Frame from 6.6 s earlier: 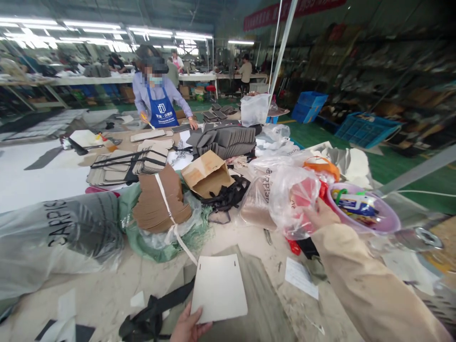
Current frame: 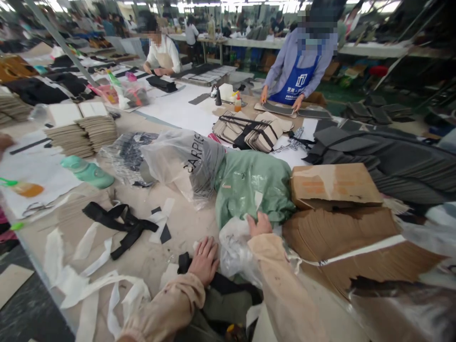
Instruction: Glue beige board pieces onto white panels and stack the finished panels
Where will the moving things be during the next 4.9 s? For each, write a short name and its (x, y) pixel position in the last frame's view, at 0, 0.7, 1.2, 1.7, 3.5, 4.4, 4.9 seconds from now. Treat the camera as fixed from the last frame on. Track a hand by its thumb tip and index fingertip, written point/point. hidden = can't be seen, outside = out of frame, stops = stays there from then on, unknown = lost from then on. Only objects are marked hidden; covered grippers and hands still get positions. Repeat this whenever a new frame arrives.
small crumpled clear plastic bag: hidden (250, 258) (245, 254) (252, 242) (241, 241) (239, 248) (237, 254)
white fabric strip: hidden hidden hidden hidden (254, 245) (166, 250) (164, 250)
left hand: (215, 261)/(217, 246) (211, 243)/(216, 239) unknown

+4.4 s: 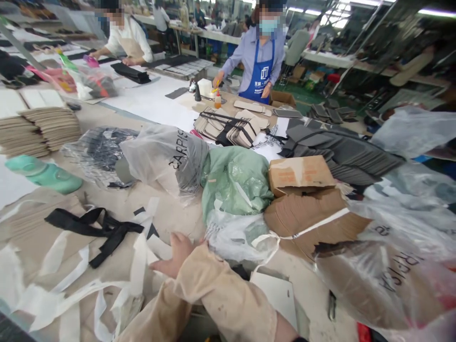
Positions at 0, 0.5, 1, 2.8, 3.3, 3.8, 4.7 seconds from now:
white panel with slots: (274, 298) (274, 298) (274, 298) (274, 298) (274, 298) (274, 298) outside
small crumpled clear plastic bag: (227, 235) (225, 240) (237, 267) hidden (247, 242) (243, 157) (245, 164)
right hand: (151, 263)/(163, 237) (234, 245)/(235, 234) (229, 234)/(236, 220) (160, 247)/(149, 230) unknown

